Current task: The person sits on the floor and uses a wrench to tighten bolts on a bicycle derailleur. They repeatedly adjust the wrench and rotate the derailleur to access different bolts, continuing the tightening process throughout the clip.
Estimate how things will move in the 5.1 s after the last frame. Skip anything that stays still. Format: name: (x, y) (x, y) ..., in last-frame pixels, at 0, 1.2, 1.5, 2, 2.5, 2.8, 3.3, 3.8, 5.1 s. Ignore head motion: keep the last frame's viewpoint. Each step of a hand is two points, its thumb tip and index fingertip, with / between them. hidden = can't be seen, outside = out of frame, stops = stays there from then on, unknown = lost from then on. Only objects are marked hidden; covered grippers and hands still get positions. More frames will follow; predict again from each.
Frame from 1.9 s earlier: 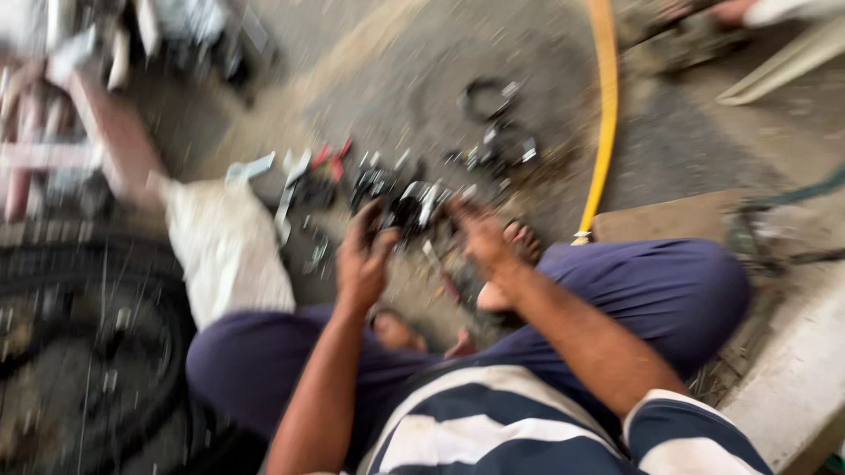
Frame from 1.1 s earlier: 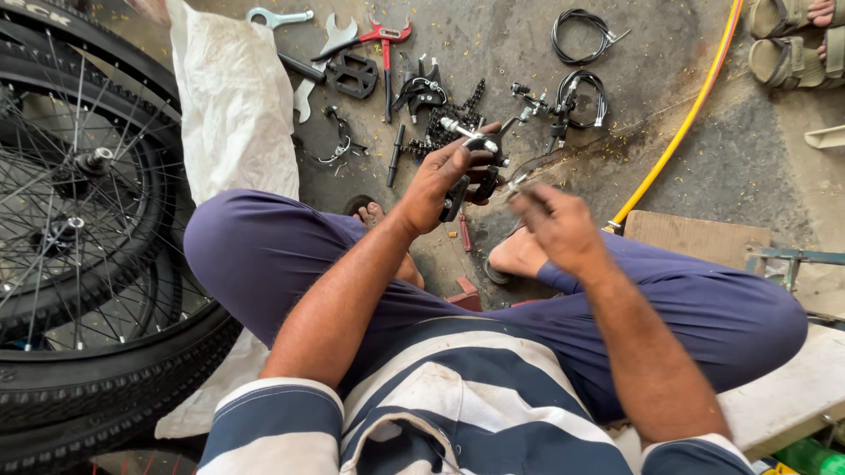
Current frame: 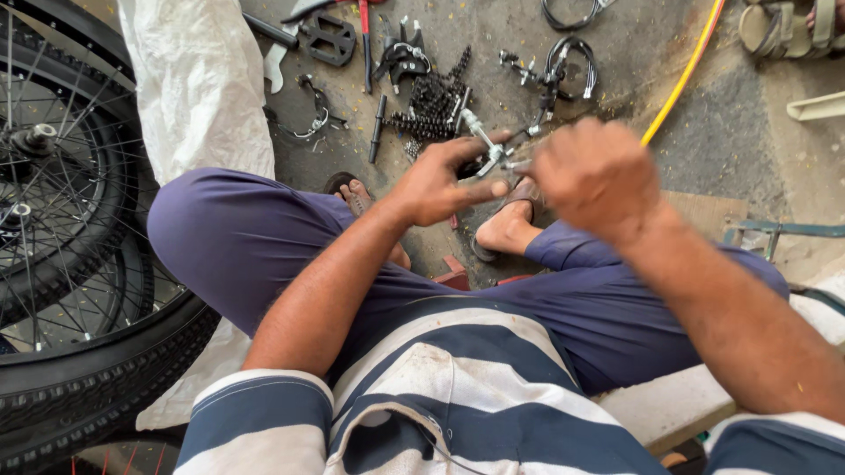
black and silver brake caliper: (491, 156) (484, 144) (486, 151) (480, 139) (473, 109) (499, 165) (476, 150) (481, 159) (486, 178)
small silver wrench: (520, 166) (511, 146) (522, 153) (520, 144) (564, 137) (554, 150) (513, 156) (505, 157) (513, 186)
left hand: (503, 192)/(507, 130) (489, 176)/(503, 122) (487, 181)/(509, 133) (451, 155)/(493, 104) (441, 135)/(473, 109) (458, 142)/(443, 109) (483, 170)/(474, 138) (476, 181)/(474, 136) (476, 207)/(484, 165)
right hand: (542, 168)/(564, 166) (544, 145)/(524, 130) (535, 149)/(551, 143) (525, 151)/(526, 154) (546, 130)/(508, 130) (531, 156)/(521, 157) (517, 160)/(517, 154) (495, 185)/(501, 174) (505, 201)/(511, 197)

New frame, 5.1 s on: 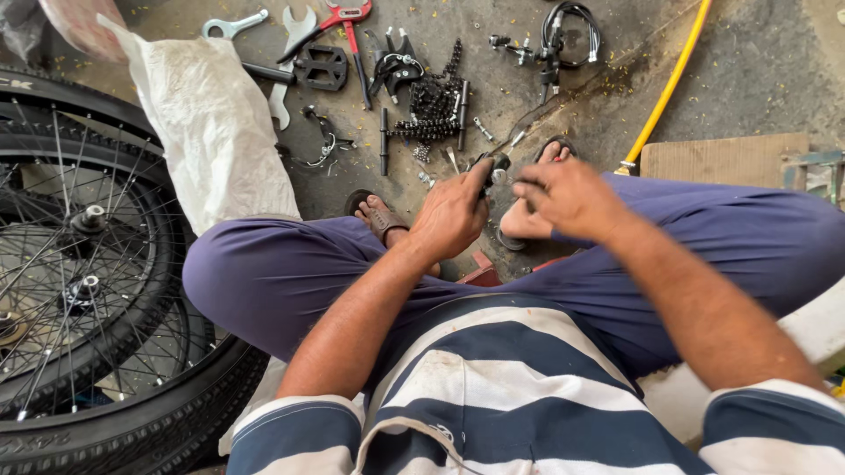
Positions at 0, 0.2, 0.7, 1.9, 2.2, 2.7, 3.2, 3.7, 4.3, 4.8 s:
black and silver brake caliper: (491, 172) (497, 175) (493, 191) (457, 150) (463, 150) (458, 143) (442, 142) (448, 143) (459, 145) (455, 139)
small silver wrench: (519, 174) (521, 178) hidden (511, 146) (485, 147) (485, 148) (485, 149) (499, 141) (504, 144) (491, 147)
left hand: (486, 202)/(487, 159) (486, 207)/(497, 167) (492, 205)/(500, 171) (455, 138)/(467, 133) (470, 145)/(473, 138) (462, 136)/(464, 129) (471, 144)/(470, 131) (471, 138)/(470, 126) (475, 141)/(478, 130) (474, 137)/(475, 124)
right hand: (516, 190)/(522, 185) (527, 188)/(538, 175) (510, 228)/(503, 180) (502, 164)/(509, 143) (510, 144)/(500, 140) (494, 168)/(495, 163) (499, 150)/(508, 140) (521, 145)/(519, 135) (508, 161)/(510, 145) (519, 145)/(521, 137)

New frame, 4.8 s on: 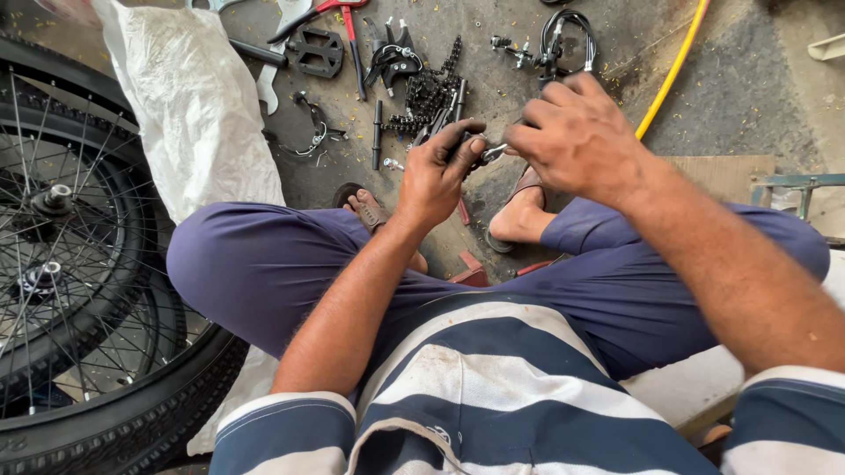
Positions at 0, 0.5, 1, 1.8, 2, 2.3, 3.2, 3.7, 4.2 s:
black and silver brake caliper: (459, 140) (457, 152) (439, 142) (454, 155) (463, 181) (463, 172) (472, 153) (462, 180) (478, 156)
small silver wrench: (496, 152) (485, 165) (516, 150) (580, 120) (539, 148) (524, 151) (486, 158) (523, 174) (475, 172)
left hand: (480, 140)/(480, 126) (469, 141)/(469, 134) (486, 149)/(482, 137) (436, 116)/(458, 117) (416, 111)/(439, 114) (387, 104)/(388, 98) (483, 174)/(460, 141) (470, 205)/(468, 167) (494, 187)/(471, 150)
right hand: (524, 152)/(527, 143) (494, 174)/(494, 172) (512, 163)/(520, 156) (544, 130)/(541, 131) (527, 149)/(501, 145) (503, 149)/(493, 151) (492, 171)/(490, 182) (550, 182)/(544, 168) (491, 166)/(485, 148)

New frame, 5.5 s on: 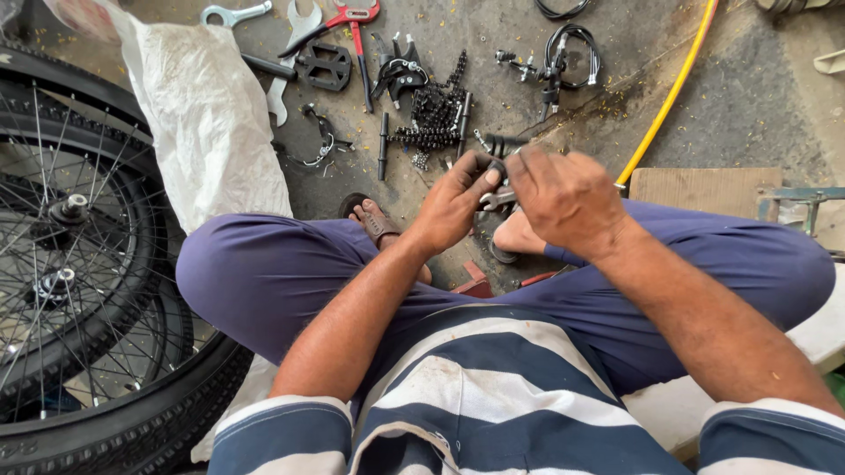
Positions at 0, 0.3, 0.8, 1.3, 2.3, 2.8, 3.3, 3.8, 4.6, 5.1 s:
black and silver brake caliper: (494, 165) (493, 186) (485, 190) (481, 199) (437, 176) (432, 165) (431, 159) (440, 152) (434, 162) (450, 163)
small silver wrench: (499, 199) (499, 178) (495, 186) (485, 189) (492, 176) (487, 177) (495, 159) (494, 162) (501, 173) (493, 186)
left hand: (497, 172)/(502, 169) (488, 161)/(491, 163) (481, 160)/(488, 162) (473, 160)/(496, 159) (483, 160)/(488, 162) (482, 150)/(478, 146) (481, 149)/(482, 147) (475, 143)/(477, 141) (496, 162)/(488, 160) (484, 156)/(479, 155)
right hand: (508, 202)/(513, 158) (519, 181)/(513, 153) (506, 189)/(500, 153) (505, 188)/(499, 157) (508, 172)/(513, 165) (486, 182)/(487, 178) (520, 157)/(526, 153) (508, 170)/(519, 163) (514, 181)/(534, 176) (496, 187)/(517, 182)

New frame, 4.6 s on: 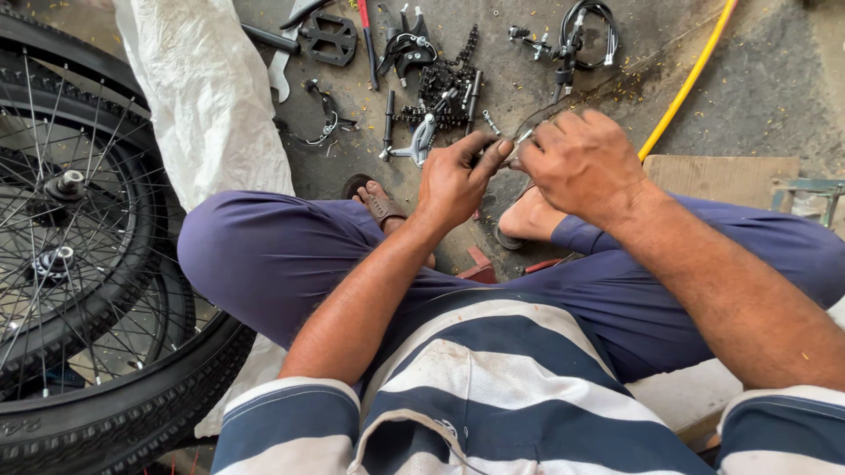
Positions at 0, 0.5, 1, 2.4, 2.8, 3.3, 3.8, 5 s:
black and silver brake caliper: (442, 145) (461, 145) (282, 113) (265, 117) stops
small silver wrench: (512, 158) (503, 171) (475, 190) hidden hidden hidden hidden hidden
black and silver brake caliper: (408, 50) (408, 50) (408, 50) (527, 103) (509, 141) (512, 143) (507, 143) (491, 149)
left hand: (508, 146)/(499, 143) (494, 139)/(489, 138) (358, 92)/(324, 75) (513, 101)/(501, 77) (495, 120)/(492, 88) (490, 125)/(464, 87) (490, 121)/(471, 95) (468, 121)/(447, 113)
right hand: (525, 166)/(547, 162) (506, 172)/(527, 167) (484, 194)/(504, 189) (542, 103)/(529, 100) (534, 146)/(522, 147) (532, 154)/(528, 154) (528, 154)/(530, 149) (517, 164)/(514, 142)

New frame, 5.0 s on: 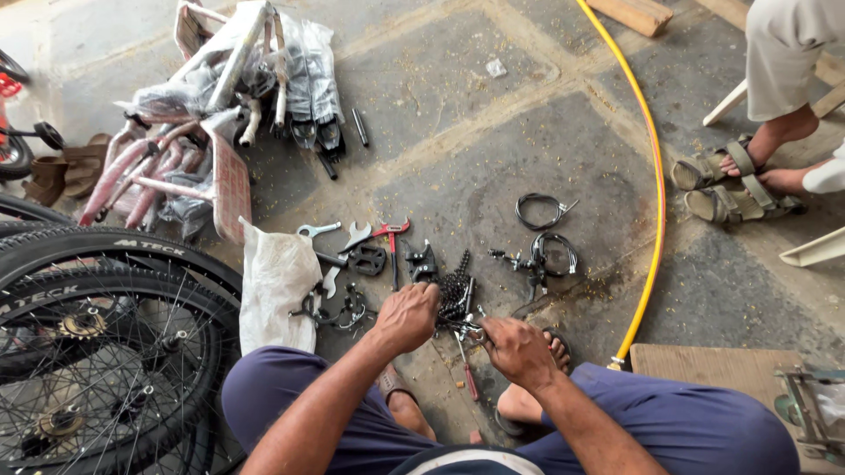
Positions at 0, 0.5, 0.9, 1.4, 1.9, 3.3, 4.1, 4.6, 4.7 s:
small silver wrench: hidden hidden hidden hidden hidden (478, 326) (510, 324) (488, 331) (493, 332)
black and silver brake caliper: (462, 325) (469, 322) (468, 325) (468, 325) (473, 320) (479, 330) stops
left hand: (442, 304)/(429, 299) (445, 302)/(429, 301) (443, 300)/(430, 299) (440, 302)/(429, 302) (479, 330)/(450, 294) (482, 339)/(494, 323) (465, 339)/(487, 311) (476, 348)/(492, 317) (472, 346)/(493, 316)
right hand: (484, 337)/(481, 320) (491, 334)/(489, 324) (487, 333)/(484, 323) (487, 336)/(481, 323) (473, 327)/(474, 324) (488, 323)/(483, 312) (513, 329)/(520, 325) (507, 329)/(505, 320) (509, 334)/(509, 325)

